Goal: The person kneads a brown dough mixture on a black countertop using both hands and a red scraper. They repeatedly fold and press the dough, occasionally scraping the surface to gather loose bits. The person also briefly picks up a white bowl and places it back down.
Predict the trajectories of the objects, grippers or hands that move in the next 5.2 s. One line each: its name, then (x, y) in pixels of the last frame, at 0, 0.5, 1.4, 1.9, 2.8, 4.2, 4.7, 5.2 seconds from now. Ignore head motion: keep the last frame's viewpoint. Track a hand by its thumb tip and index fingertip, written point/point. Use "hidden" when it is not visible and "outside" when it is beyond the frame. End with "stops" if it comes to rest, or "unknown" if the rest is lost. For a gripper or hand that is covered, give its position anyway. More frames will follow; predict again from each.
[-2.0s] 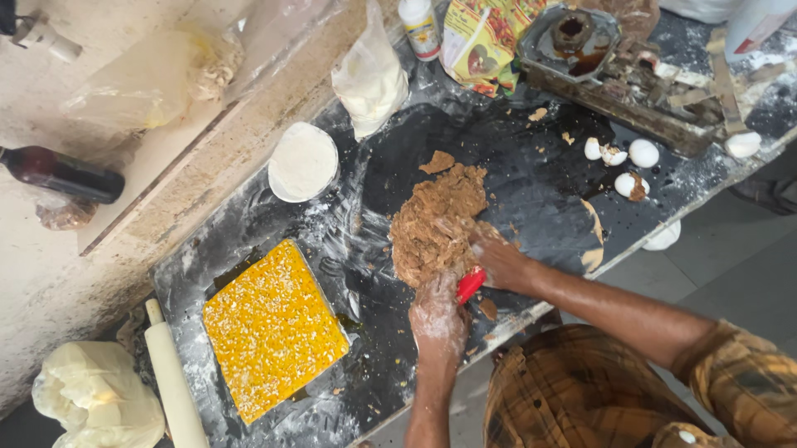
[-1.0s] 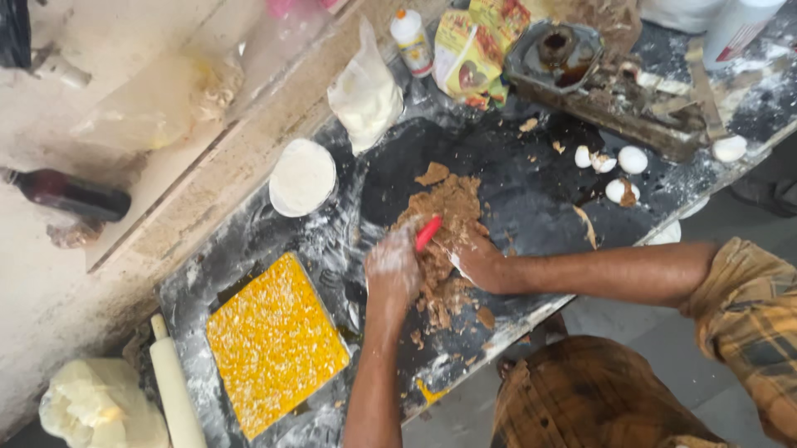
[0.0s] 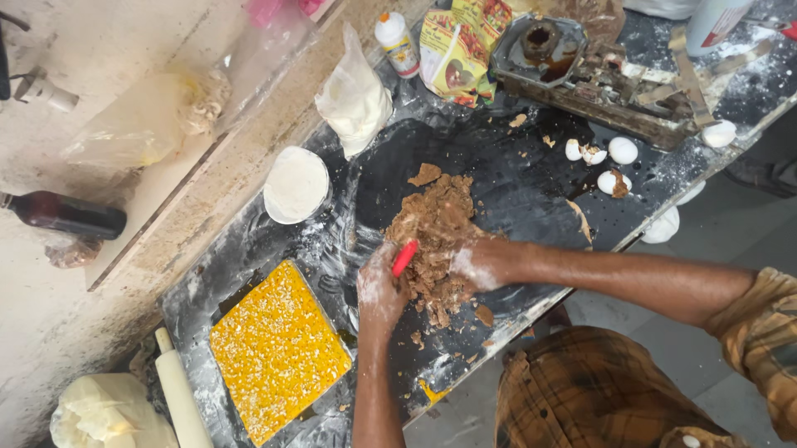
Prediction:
red-handled dough scraper: (405, 254) (414, 252) (469, 270) (429, 237) (405, 258) (383, 288) (450, 181) (466, 137)
left hand: (397, 270)/(397, 240) (406, 273)/(410, 247) (441, 286)/(456, 260) (410, 260)/(412, 227) (399, 256)/(393, 248) (344, 304)/(366, 277) (363, 287)/(367, 273) (377, 210)/(373, 206)
right hand: (458, 306)/(419, 300) (459, 317)/(444, 296) (454, 286)/(435, 270) (472, 274)/(467, 262) (419, 224)/(411, 229) (434, 258)/(425, 243) (486, 175)/(475, 157) (433, 170)/(432, 151)

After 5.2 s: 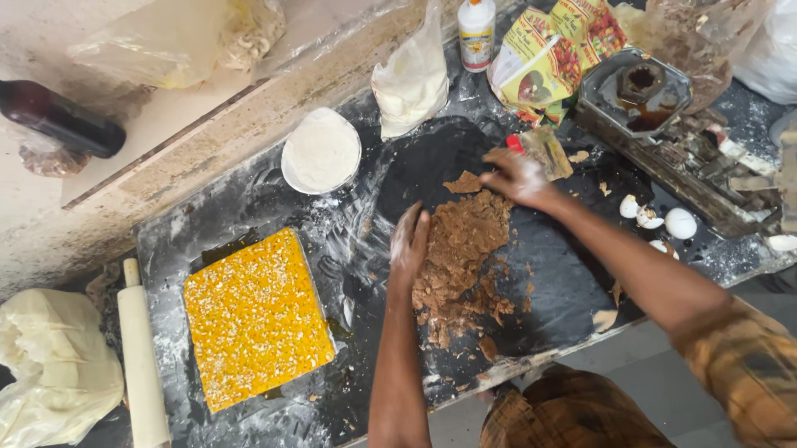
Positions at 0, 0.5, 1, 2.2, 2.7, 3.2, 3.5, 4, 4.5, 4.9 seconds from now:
brown dough: (461, 249) (452, 262) (467, 283) (462, 276) (480, 275) (461, 267) (460, 252) (481, 258) (482, 285) (486, 276)
left hand: (427, 212)/(416, 203) (446, 259)/(429, 229) (468, 278)/(434, 234) (430, 240)/(434, 251) (491, 338)/(457, 261) (454, 247)/(442, 227) (446, 261)/(437, 217) (459, 262)/(439, 231) (495, 352)/(475, 259) (491, 283)/(467, 233)
right hand: (487, 182)/(491, 160) (456, 288)/(432, 230) (460, 284)/(435, 240) (439, 252)/(438, 238) (481, 338)/(457, 278) (479, 249)/(463, 207) (481, 257)/(453, 217) (497, 232)/(495, 194) (497, 330)/(477, 260) (496, 280)/(481, 233)

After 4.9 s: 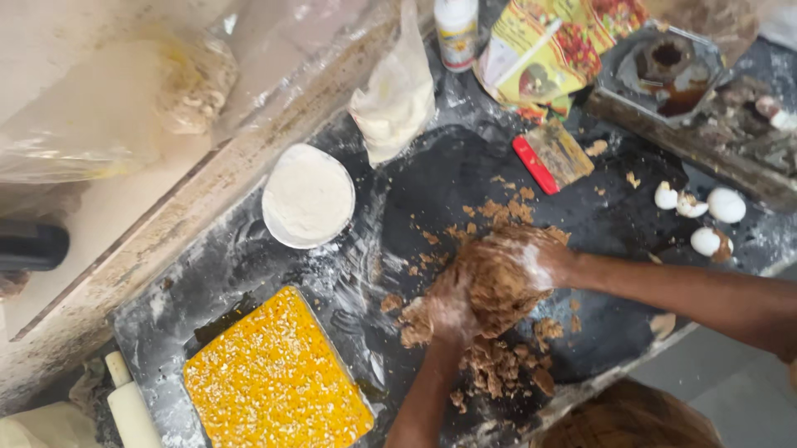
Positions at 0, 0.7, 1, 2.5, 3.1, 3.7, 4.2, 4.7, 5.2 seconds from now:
brown dough: (494, 280) (478, 286) (489, 296) (497, 316) (487, 316) (467, 266) (480, 283) (485, 282) (494, 273)
left hand: (507, 298)/(472, 252) (501, 355)/(489, 317) (459, 277)/(445, 260) (481, 328)/(486, 325) (476, 323)/(431, 304) (434, 273)/(417, 243) (448, 313)/(439, 291) (502, 312)/(469, 289) (405, 298)/(414, 285)
right hand: (510, 289)/(483, 240) (539, 304)/(495, 282) (487, 274)/(471, 239) (543, 271)/(531, 263) (512, 349)/(486, 285) (476, 255)/(456, 218) (502, 230)/(511, 215) (501, 269)/(491, 246) (523, 335)/(514, 302)

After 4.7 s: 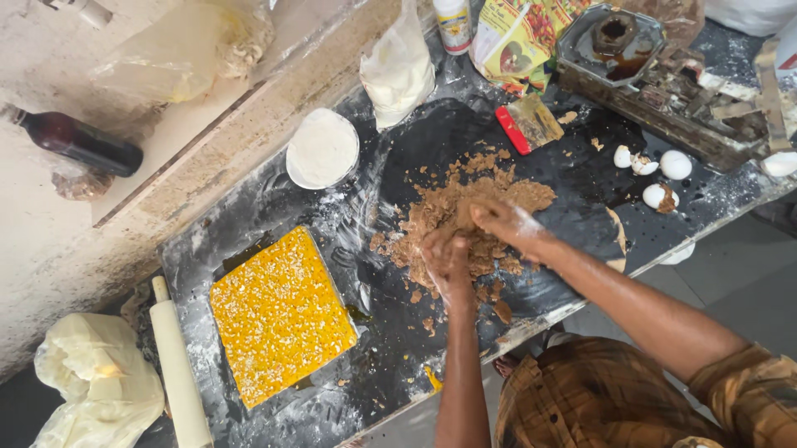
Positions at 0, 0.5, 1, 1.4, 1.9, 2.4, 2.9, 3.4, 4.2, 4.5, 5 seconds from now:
brown dough: (458, 224) (468, 219) (456, 229) (448, 231) (463, 244) (458, 220) (465, 246) (472, 240) (449, 209) (454, 216) (474, 245)
left hand: (465, 238)/(443, 226) (394, 242)/(403, 235) (395, 248)/(369, 239) (429, 227)/(420, 206) (488, 277)/(452, 213) (443, 218)/(410, 194) (455, 261)/(450, 260) (464, 228)/(464, 221) (436, 215)/(417, 185) (445, 234)/(429, 197) (488, 265)/(454, 219)
right hand: (474, 215)/(472, 202) (483, 262)/(476, 232) (507, 223)/(522, 177) (461, 252)/(433, 195) (485, 248)/(443, 217) (463, 209)/(430, 178) (497, 238)/(478, 229) (490, 259)/(459, 207) (464, 196)/(448, 175) (479, 219)/(444, 184) (494, 269)/(459, 213)

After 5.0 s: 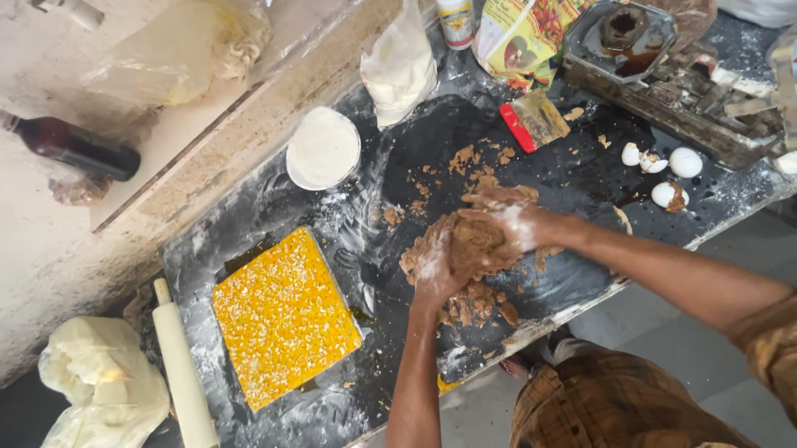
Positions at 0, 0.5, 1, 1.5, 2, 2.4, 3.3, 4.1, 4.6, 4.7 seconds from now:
brown dough: (473, 243) (470, 234) (463, 214) (474, 234) (483, 251) (479, 239) (485, 234) (481, 232) (477, 226) (472, 219)
left hand: (487, 264)/(454, 217) (474, 265)/(446, 215) (446, 209)/(420, 176) (448, 262)/(437, 247) (493, 277)/(453, 234) (482, 261)/(459, 219) (453, 245)/(447, 234) (440, 264)/(418, 253) (407, 231)/(394, 216) (411, 213)/(402, 197)
right hand: (493, 267)/(459, 211) (492, 243)/(467, 216) (458, 210)/(436, 166) (522, 227)/(506, 207) (506, 291)/(483, 238) (490, 263)/(468, 220) (506, 226)/(490, 201) (509, 245)/(539, 205) (496, 302)/(487, 233) (486, 262)/(470, 210)

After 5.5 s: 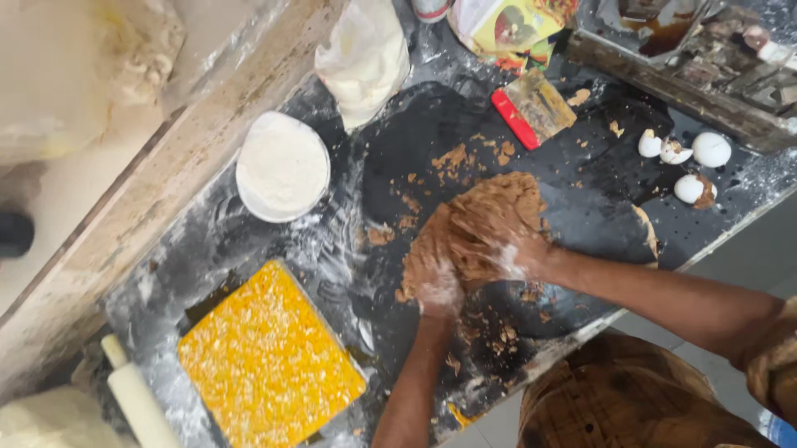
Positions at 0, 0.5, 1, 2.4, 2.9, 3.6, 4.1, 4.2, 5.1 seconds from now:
brown dough: (474, 233) (445, 186) (484, 237) (448, 188) (501, 245) (518, 270) (461, 201) (466, 203) (521, 277)
left hand: (475, 257)/(441, 217) (404, 186)/(396, 170) (462, 290)/(448, 281) (431, 201)/(405, 173) (430, 293)/(430, 285) (555, 318)/(498, 261) (442, 196)/(428, 177) (456, 208)/(432, 183) (533, 319)/(493, 260)
right hand: (476, 280)/(453, 241) (437, 173)/(428, 152) (528, 276)/(497, 271) (468, 183)/(447, 147) (557, 195)/(544, 176) (538, 302)/(514, 254) (472, 193)/(455, 159) (470, 201)/(453, 159) (556, 313)/(508, 246)

